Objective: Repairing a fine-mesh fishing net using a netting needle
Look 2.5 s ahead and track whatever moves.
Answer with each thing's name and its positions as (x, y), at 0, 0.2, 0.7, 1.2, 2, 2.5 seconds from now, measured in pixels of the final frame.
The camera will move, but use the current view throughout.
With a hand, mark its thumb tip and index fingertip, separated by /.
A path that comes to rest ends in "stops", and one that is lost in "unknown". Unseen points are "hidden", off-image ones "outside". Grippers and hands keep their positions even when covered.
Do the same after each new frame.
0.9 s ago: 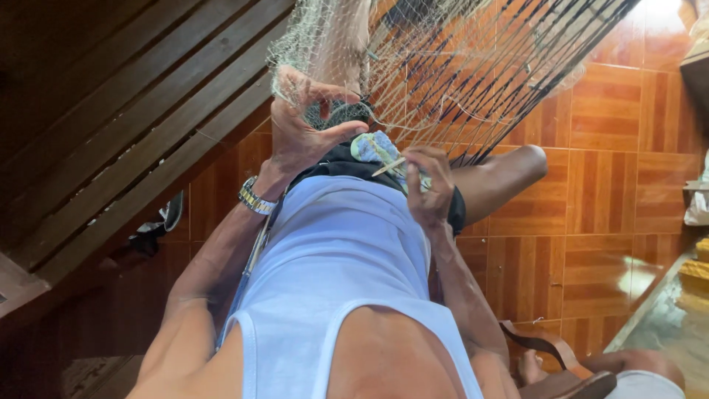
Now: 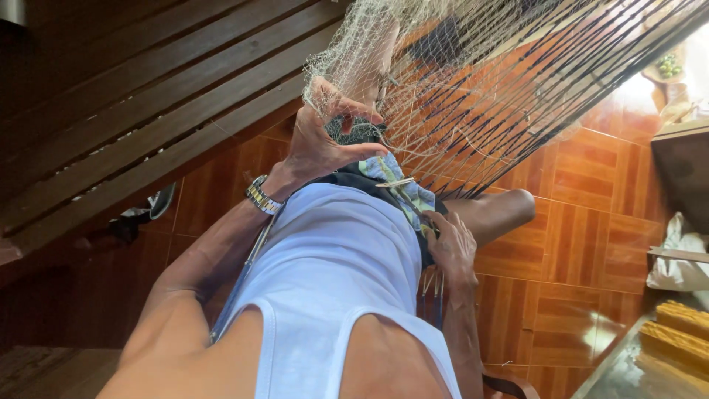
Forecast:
metal scissors: hidden hidden (434, 219) (399, 157) (386, 131) (384, 128)
right hand: (426, 232)/(424, 214) (428, 237)/(425, 220) (429, 250)/(436, 218) (394, 178)/(410, 151) (377, 154)/(397, 129) (382, 153)/(397, 130)

